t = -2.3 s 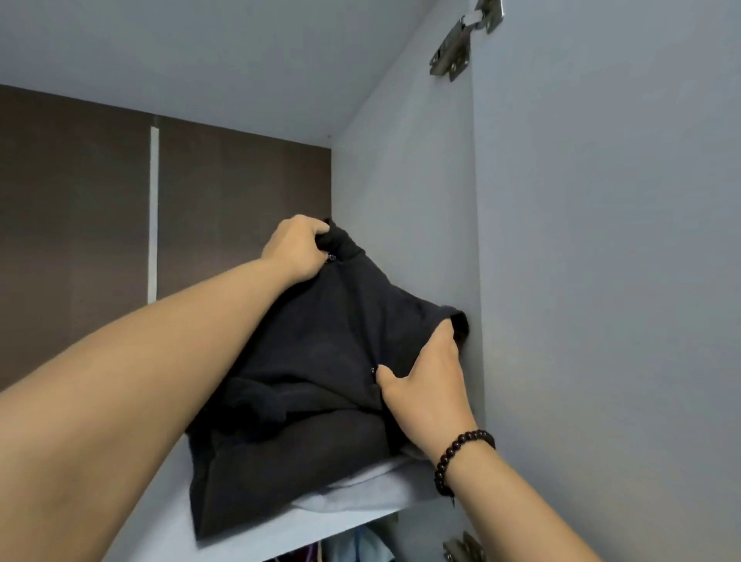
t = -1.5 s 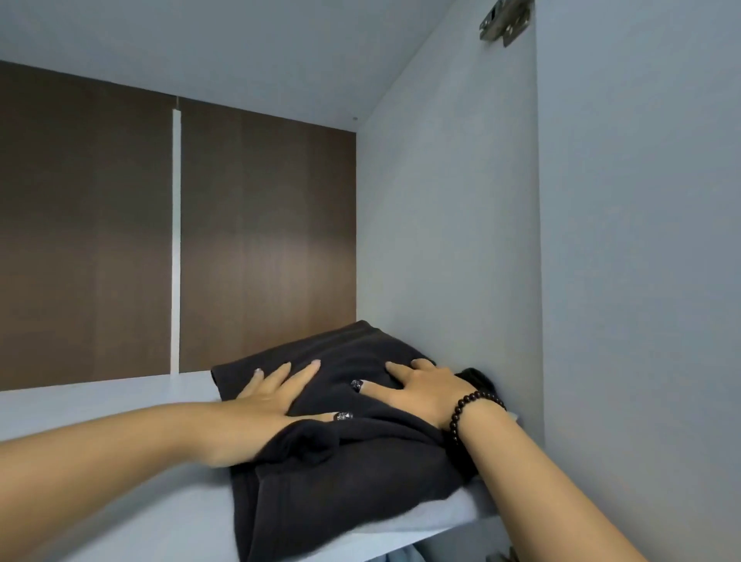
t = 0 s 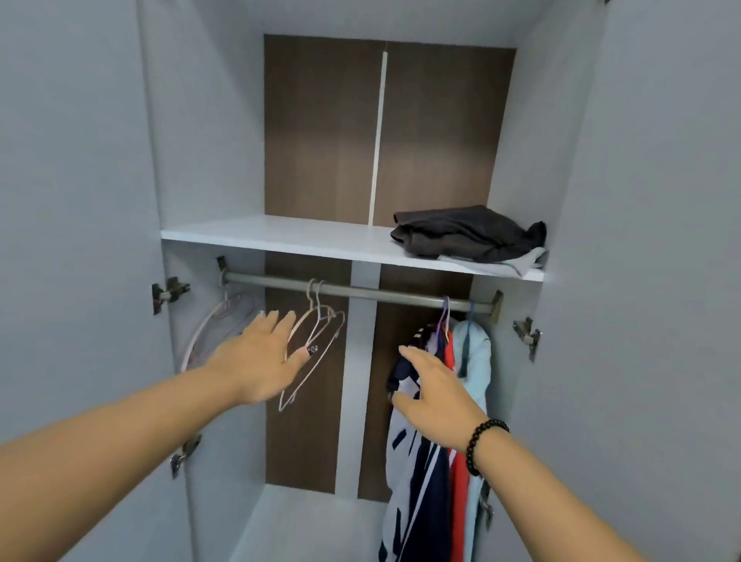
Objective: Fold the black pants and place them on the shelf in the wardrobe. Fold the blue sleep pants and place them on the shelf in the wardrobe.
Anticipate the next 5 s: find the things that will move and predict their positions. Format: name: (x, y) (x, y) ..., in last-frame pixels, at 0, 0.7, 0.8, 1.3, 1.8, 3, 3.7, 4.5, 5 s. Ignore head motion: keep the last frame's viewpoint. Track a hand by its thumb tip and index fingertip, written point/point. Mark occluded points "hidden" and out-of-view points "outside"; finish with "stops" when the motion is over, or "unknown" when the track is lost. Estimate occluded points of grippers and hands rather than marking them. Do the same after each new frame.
left hand: (306, 344)/(289, 305) outside unknown
right hand: (390, 388)/(399, 341) outside outside unknown

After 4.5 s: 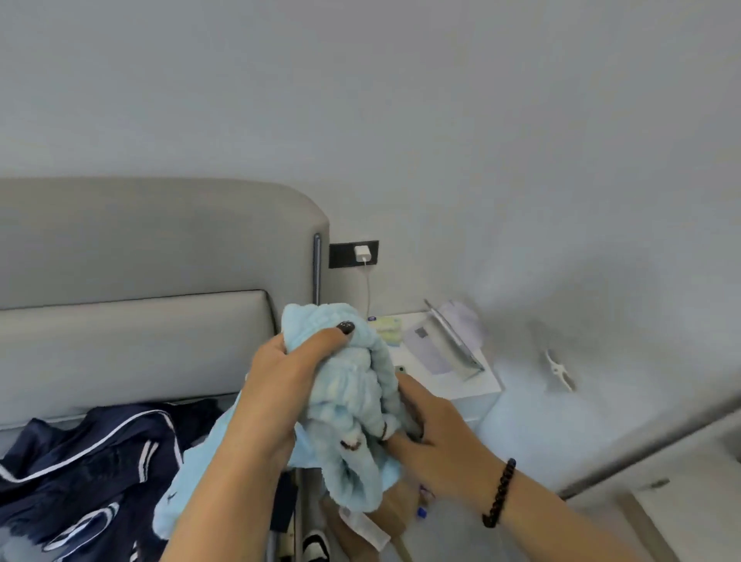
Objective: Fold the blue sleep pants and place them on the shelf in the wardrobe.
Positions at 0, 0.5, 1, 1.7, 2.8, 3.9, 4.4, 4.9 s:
light blue fleece sleep pants: (342, 406) outside outside hidden hidden hidden hidden hidden
left hand: (346, 329)/(348, 339) outside outside outside outside unknown
right hand: (372, 415)/(360, 373) outside outside unknown

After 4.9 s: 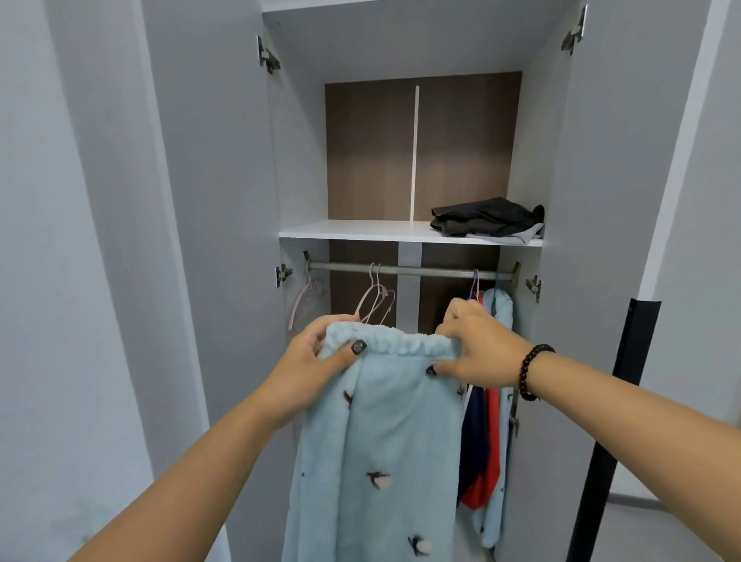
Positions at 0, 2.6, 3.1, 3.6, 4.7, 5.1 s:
light blue fleece sleep pants: (380, 446) outside outside hidden outside outside
right hand: (430, 365)/(454, 364) outside unknown

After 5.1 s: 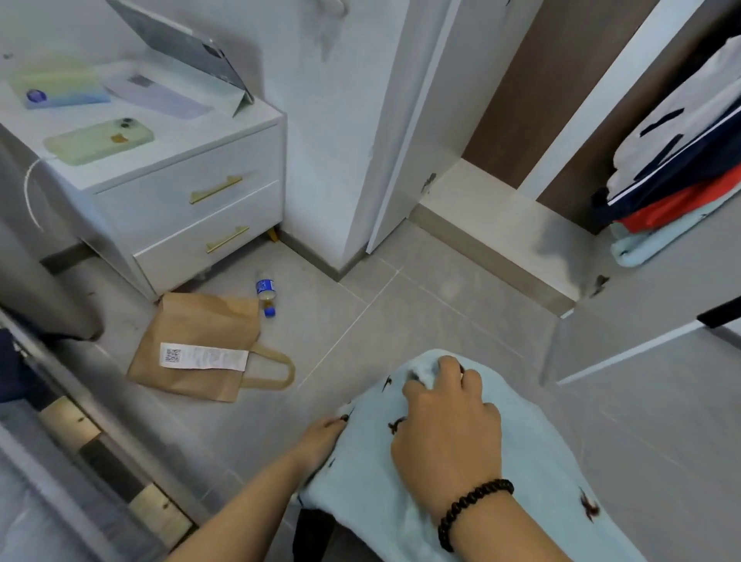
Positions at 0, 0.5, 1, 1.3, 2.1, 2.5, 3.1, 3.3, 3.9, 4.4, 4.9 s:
light blue fleece sleep pants: (463, 463) (442, 411) (413, 434) (457, 466) outside outside outside outside outside outside outside
right hand: (407, 403)/(399, 381) (391, 461)/(396, 418) (444, 417)/(476, 356) (609, 455)/(612, 411) outside outside outside outside outside outside (723, 536)/(736, 485)

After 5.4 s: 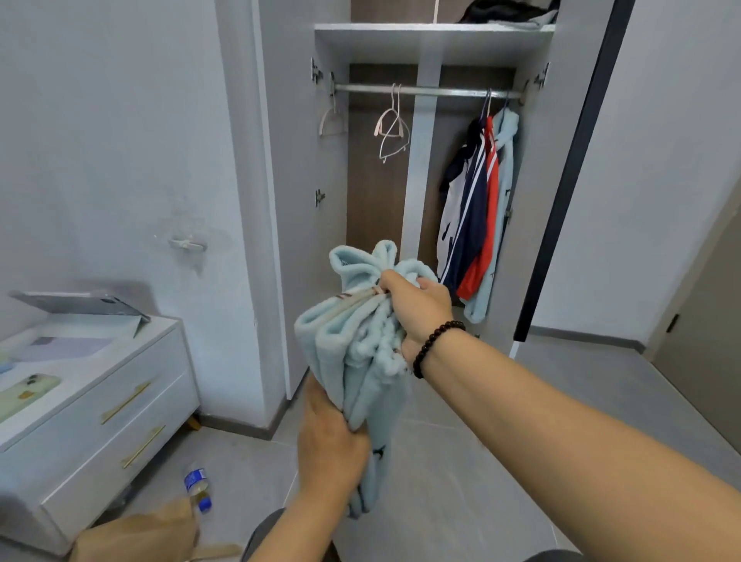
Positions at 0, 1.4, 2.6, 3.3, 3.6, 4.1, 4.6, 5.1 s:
light blue fleece sleep pants: (361, 353) outside outside outside outside outside outside outside
left hand: (368, 404)/(338, 364) (298, 543)/(285, 519) outside outside outside/(312, 550) (484, 548)/(487, 533) outside outside
right hand: (377, 286)/(390, 285) (350, 463)/(348, 456) (301, 547)/(301, 499) outside/(377, 528) outside/(406, 528) (553, 519)/(529, 529) (620, 555)/(590, 546) (636, 544)/(622, 484)

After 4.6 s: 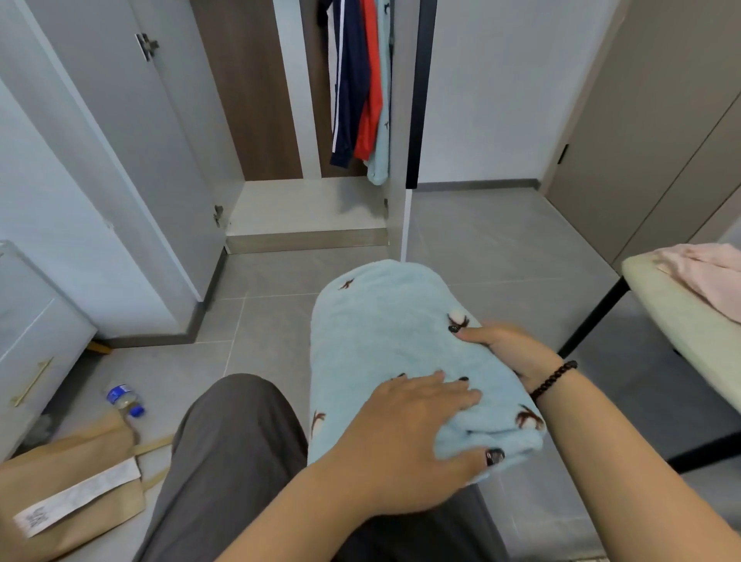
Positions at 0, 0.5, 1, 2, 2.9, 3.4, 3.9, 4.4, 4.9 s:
light blue fleece sleep pants: (405, 359) (428, 381) (415, 389) (382, 388) (374, 406) (373, 397) (335, 334) (284, 127) outside
left hand: (491, 443)/(484, 381) (449, 414)/(439, 365) (436, 411)/(424, 363) (422, 266)/(415, 273) (347, 335)/(298, 291) (321, 378)/(332, 390) (300, 316)/(305, 322) (244, 92)/(243, 120) outside
right hand: (451, 336)/(438, 338) (474, 326)/(469, 284) (387, 291)/(387, 301) (421, 307)/(430, 303) (399, 336)/(393, 344) unknown

